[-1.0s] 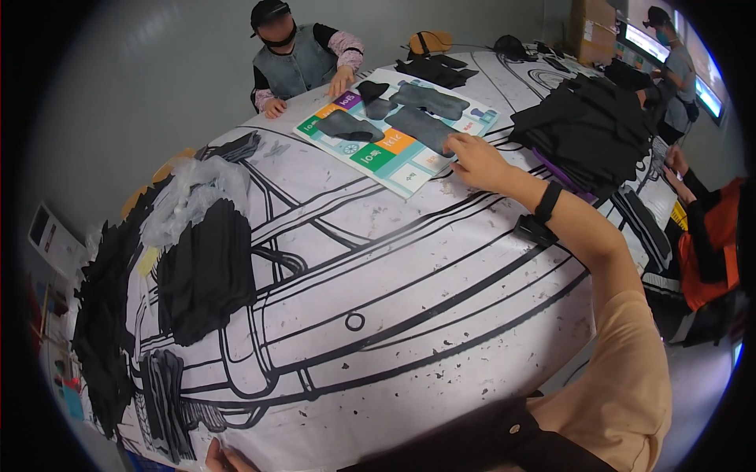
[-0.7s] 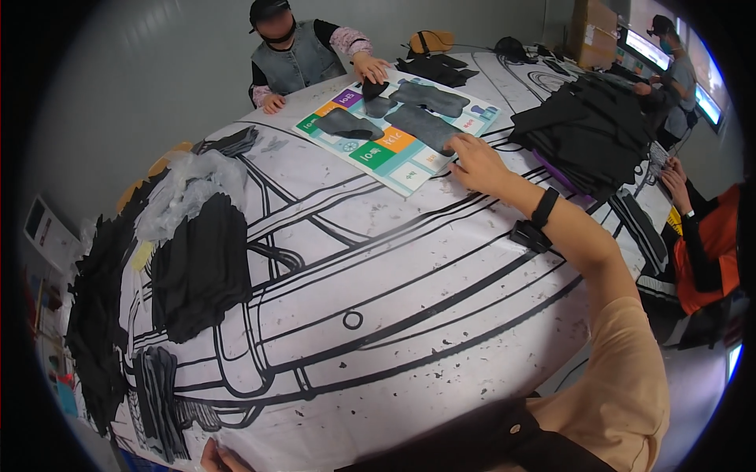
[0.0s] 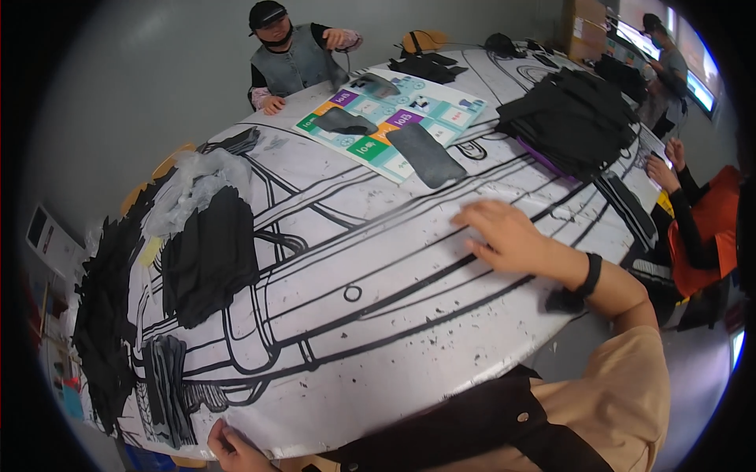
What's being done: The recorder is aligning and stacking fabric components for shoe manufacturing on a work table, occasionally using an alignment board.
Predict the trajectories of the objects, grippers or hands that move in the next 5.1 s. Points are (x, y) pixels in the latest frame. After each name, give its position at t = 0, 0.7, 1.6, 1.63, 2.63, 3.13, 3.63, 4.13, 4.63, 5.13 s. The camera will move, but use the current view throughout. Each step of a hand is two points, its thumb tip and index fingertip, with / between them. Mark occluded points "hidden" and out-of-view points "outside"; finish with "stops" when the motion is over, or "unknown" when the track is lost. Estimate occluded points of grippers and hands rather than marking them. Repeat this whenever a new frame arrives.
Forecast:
grey rounded rectangular fabric piece: (425, 155) (425, 158) (368, 425) (370, 424) (412, 317) (429, 354) (411, 357) stops
black rounded rectangular fabric piece: hidden hidden hidden hidden hidden hidden (200, 243) (386, 366) (411, 362) (416, 355)
left hand: (225, 428)/(218, 422) (225, 423)/(222, 416) (292, 411)/(281, 396) (293, 409)/(283, 395) (324, 412)/(321, 400) (262, 377)/(252, 361) (171, 264)/(166, 250) (297, 404)/(282, 384) (353, 392)/(335, 386) (383, 392)/(367, 386)
right hand: (469, 246)/(456, 222) (434, 197)/(430, 186) (448, 387)/(417, 374) (444, 388)/(413, 374) (488, 330)/(482, 297) (515, 345)/(505, 322) (514, 338)/(510, 305) (478, 335)/(447, 289) (476, 327)/(490, 331) (472, 319)/(489, 324)

